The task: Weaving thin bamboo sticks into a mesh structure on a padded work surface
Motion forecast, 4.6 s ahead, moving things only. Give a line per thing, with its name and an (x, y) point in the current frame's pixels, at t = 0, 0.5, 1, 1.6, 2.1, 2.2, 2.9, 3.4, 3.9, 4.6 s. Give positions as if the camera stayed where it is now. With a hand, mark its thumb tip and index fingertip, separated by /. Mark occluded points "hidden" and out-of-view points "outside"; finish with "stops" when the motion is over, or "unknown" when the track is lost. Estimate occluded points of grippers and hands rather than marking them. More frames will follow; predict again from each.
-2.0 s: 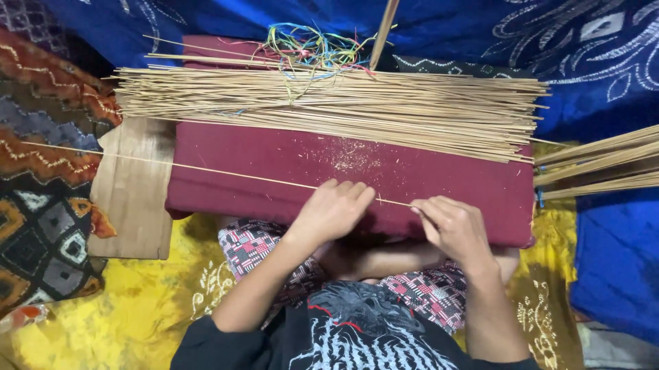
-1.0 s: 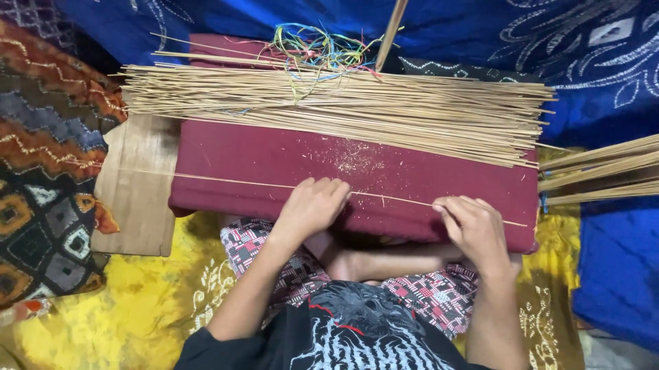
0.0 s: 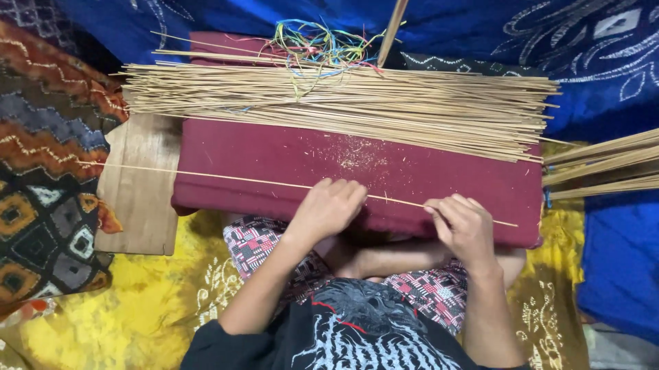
thin bamboo stick: (299, 186) (297, 185) (311, 189) (299, 190) (320, 190) (337, 192) (383, 194) (371, 196) (371, 197) (364, 196)
left hand: (359, 198)/(355, 195) (360, 195)/(354, 195) (343, 195)/(337, 196) (359, 199)/(354, 198) (331, 193)/(328, 195) (328, 195)/(325, 196) (334, 190)/(329, 192) (352, 195)/(346, 196) (355, 195)/(347, 198) (359, 196)/(352, 198)
right hand: (429, 209)/(428, 208) (426, 205)/(426, 203) (441, 207)/(438, 205) (424, 205)/(425, 204) (449, 204)/(449, 203) (448, 206)/(448, 201) (453, 203)/(451, 203) (435, 206)/(434, 205) stops

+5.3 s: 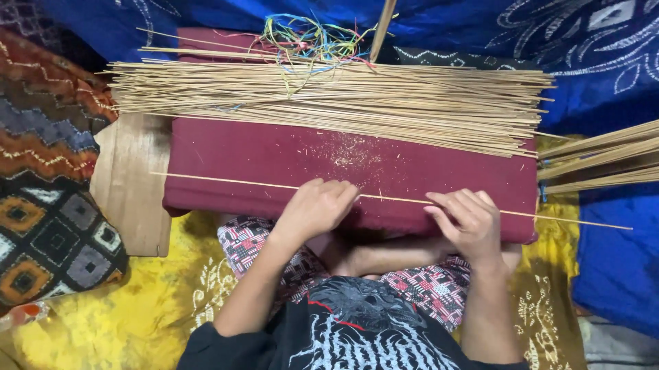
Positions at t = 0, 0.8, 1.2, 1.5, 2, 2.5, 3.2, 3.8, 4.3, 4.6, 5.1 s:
thin bamboo stick: (391, 198) (437, 203) (452, 206) (462, 207) (466, 210) (469, 204) (467, 206) (482, 206) (500, 224) (494, 221) (490, 220)
left hand: (352, 196)/(347, 196) (340, 190)/(334, 192) (329, 189)/(322, 193) (325, 189)/(319, 193) (330, 194)/(322, 198) (334, 191)/(329, 189) (334, 192)/(328, 191) (331, 192)/(336, 187) (337, 200)/(336, 196) (326, 194)/(324, 194) (326, 201)/(321, 203)
right hand: (429, 205)/(429, 200) (428, 201)/(427, 202) (445, 204)/(444, 205) (457, 207)/(455, 208) (461, 209)/(458, 210) (472, 209)/(471, 201) (470, 210)/(469, 203) (481, 205)/(475, 202) (444, 214)/(440, 214) (448, 213)/(445, 214) (435, 213)/(431, 216)

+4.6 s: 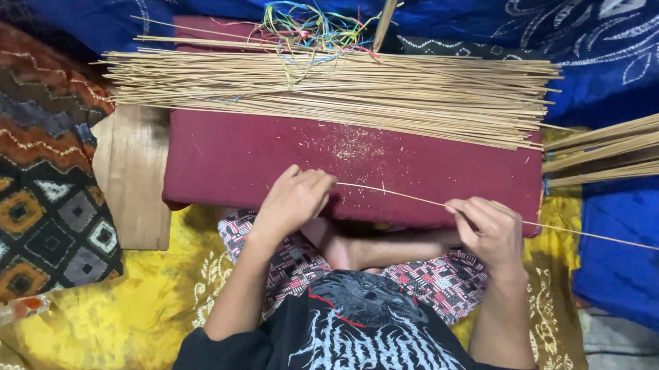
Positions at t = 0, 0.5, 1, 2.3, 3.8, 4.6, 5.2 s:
thin bamboo stick: (499, 218) (496, 217) (435, 198) (272, 187) (297, 190) (245, 184) (214, 185)
left hand: (329, 189)/(327, 189) (329, 196)/(324, 199) (288, 186)/(290, 183) (333, 197)/(329, 195) (338, 196)/(335, 193) (345, 200)/(342, 198) (375, 210)/(369, 210)
right hand: (452, 209)/(449, 210) (439, 209)/(434, 212) (464, 208)/(465, 195) (454, 210)/(451, 210) (437, 206)/(437, 206) (432, 206)/(430, 204) (399, 209)/(399, 210)

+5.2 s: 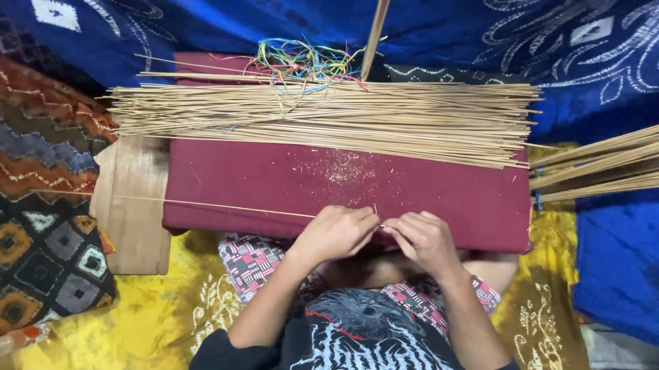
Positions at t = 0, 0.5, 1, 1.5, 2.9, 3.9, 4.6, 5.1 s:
thin bamboo stick: (211, 205) (275, 200) (301, 209) (303, 199) (263, 195) (226, 188) (354, 197) (368, 207)
left hand: (368, 225)/(363, 225) (354, 216)/(352, 214) (341, 214)/(340, 215) (324, 203)/(323, 201) (359, 198)/(351, 200) (357, 206)/(351, 209) (332, 201)/(327, 204) (326, 203)/(323, 205)
right hand: (392, 224)/(392, 225) (407, 223)/(403, 221) (421, 221)/(419, 219) (438, 211)/(436, 209) (425, 204)/(424, 200) (401, 215)/(394, 212) (419, 209)/(418, 208) (419, 210)/(420, 209)

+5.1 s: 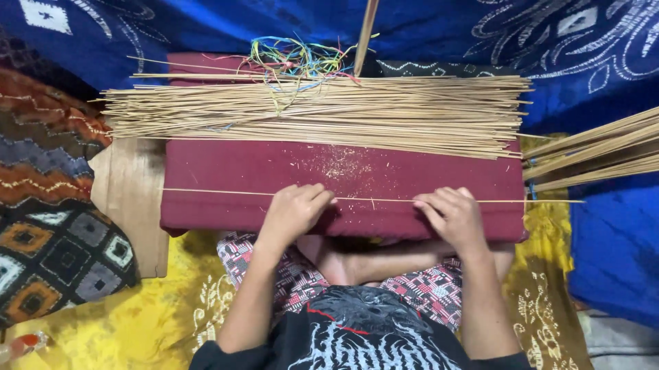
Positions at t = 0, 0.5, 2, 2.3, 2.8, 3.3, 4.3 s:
thin bamboo stick: (369, 199) (442, 210) (433, 204) (368, 194) (276, 193) (332, 179) (323, 185)
left hand: (328, 195)/(324, 198) (324, 192)/(321, 194) (327, 192)/(328, 194) (306, 193)/(307, 196) (347, 203)/(350, 201) (285, 175)/(289, 173) (293, 182)/(291, 179)
right hand: (419, 201)/(421, 200) (436, 209)/(435, 208) (411, 203)/(414, 204) (445, 208)/(444, 207) (413, 208)/(413, 207) (460, 192)/(457, 189) (436, 138)/(439, 132)

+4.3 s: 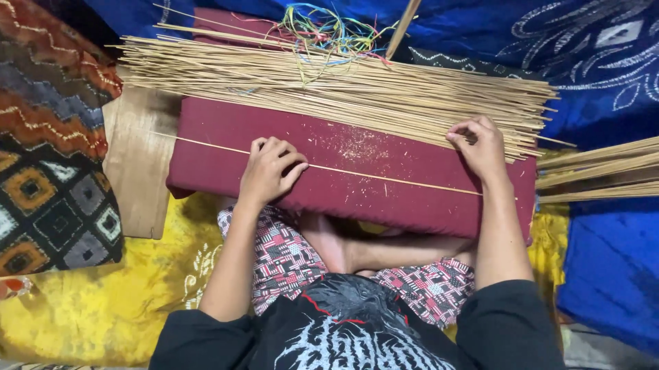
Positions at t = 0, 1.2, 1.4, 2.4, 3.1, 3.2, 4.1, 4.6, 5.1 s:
thin bamboo stick: hidden hidden hidden (246, 161) (233, 161) (228, 156) (284, 173) (310, 181) (326, 184)
left hand: (304, 164)/(302, 160) (311, 172)/(308, 172) (312, 173)/(308, 172) (356, 179)/(361, 178) (373, 192)/(371, 195) (367, 191)/(367, 192) (340, 193)/(338, 187) (345, 194)/(344, 188) (345, 191)/(345, 186)
right hand: (449, 137)/(453, 132) (449, 139)/(453, 135) (450, 139)/(453, 135) (435, 200)/(433, 195) (424, 211)/(422, 209) (427, 212)/(425, 209) (461, 216)/(460, 214) (458, 217)/(455, 215) (454, 209)/(451, 210)

